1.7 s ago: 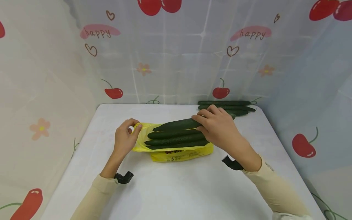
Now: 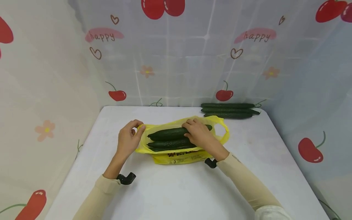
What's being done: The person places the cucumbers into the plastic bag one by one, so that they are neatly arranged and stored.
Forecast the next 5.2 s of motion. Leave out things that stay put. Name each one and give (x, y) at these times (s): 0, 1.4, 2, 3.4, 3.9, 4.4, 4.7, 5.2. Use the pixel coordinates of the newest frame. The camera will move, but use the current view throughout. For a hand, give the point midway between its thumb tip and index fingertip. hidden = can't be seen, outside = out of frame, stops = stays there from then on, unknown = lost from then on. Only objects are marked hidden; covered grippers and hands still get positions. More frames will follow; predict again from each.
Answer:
dark green cucumber: (228, 116) (228, 116) (228, 116) (228, 115) (230, 118) (231, 121) stops
right hand: (185, 131) (202, 129) (196, 132) (231, 115) (231, 119) (233, 121) stops

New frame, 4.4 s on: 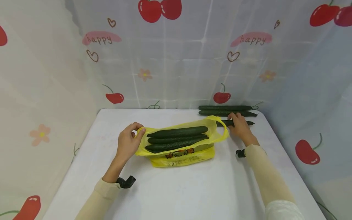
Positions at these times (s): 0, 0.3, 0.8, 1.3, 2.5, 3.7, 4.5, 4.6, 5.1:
dark green cucumber: (229, 123) (229, 123) (230, 124) (236, 121) (230, 109) (190, 129) (179, 136) stops
right hand: (230, 123) (230, 123) (231, 124) (237, 121) (233, 109) (196, 128) (181, 136) stops

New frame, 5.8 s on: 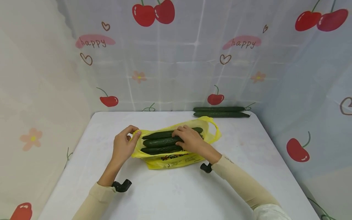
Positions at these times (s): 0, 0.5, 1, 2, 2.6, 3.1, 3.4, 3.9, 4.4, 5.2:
dark green cucumber: (222, 114) (222, 114) (222, 114) (222, 114) (224, 118) (225, 120) (226, 121) (230, 118) (232, 113) (217, 111)
right hand: (175, 140) (186, 130) (202, 112) (226, 116) (225, 119) (226, 121) (226, 122) (231, 119) (236, 115) (218, 113)

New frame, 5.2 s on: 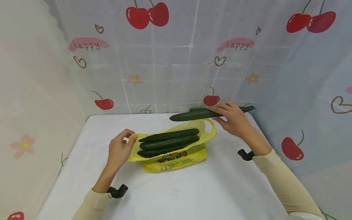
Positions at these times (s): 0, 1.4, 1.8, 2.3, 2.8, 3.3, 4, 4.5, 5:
dark green cucumber: (212, 113) (175, 142) (173, 143) (172, 144) (172, 146) stops
right hand: (213, 115) (174, 142) (172, 142) (178, 142) (193, 139) (195, 135) (205, 132) (200, 138) (197, 125)

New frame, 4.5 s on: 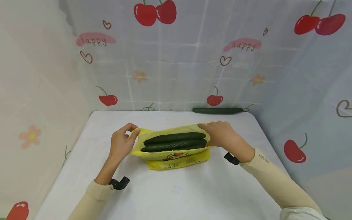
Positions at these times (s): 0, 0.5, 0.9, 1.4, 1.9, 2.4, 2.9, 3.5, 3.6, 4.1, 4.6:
dark green cucumber: (218, 111) (218, 111) (218, 111) (218, 111) (218, 111) (220, 112) (222, 118) (223, 119) (223, 119) (226, 117) (230, 116)
right hand: (204, 137) (201, 124) (212, 112) (224, 115) (224, 117) (224, 115) (226, 118) (227, 120) (228, 119) (231, 118) (234, 118)

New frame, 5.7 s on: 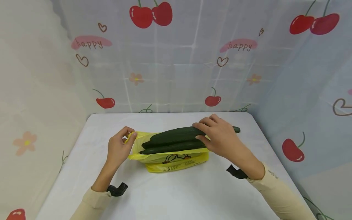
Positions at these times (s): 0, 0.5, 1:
dark green cucumber: (194, 132) (181, 139) (174, 141)
right hand: (197, 132) (183, 139) (178, 142)

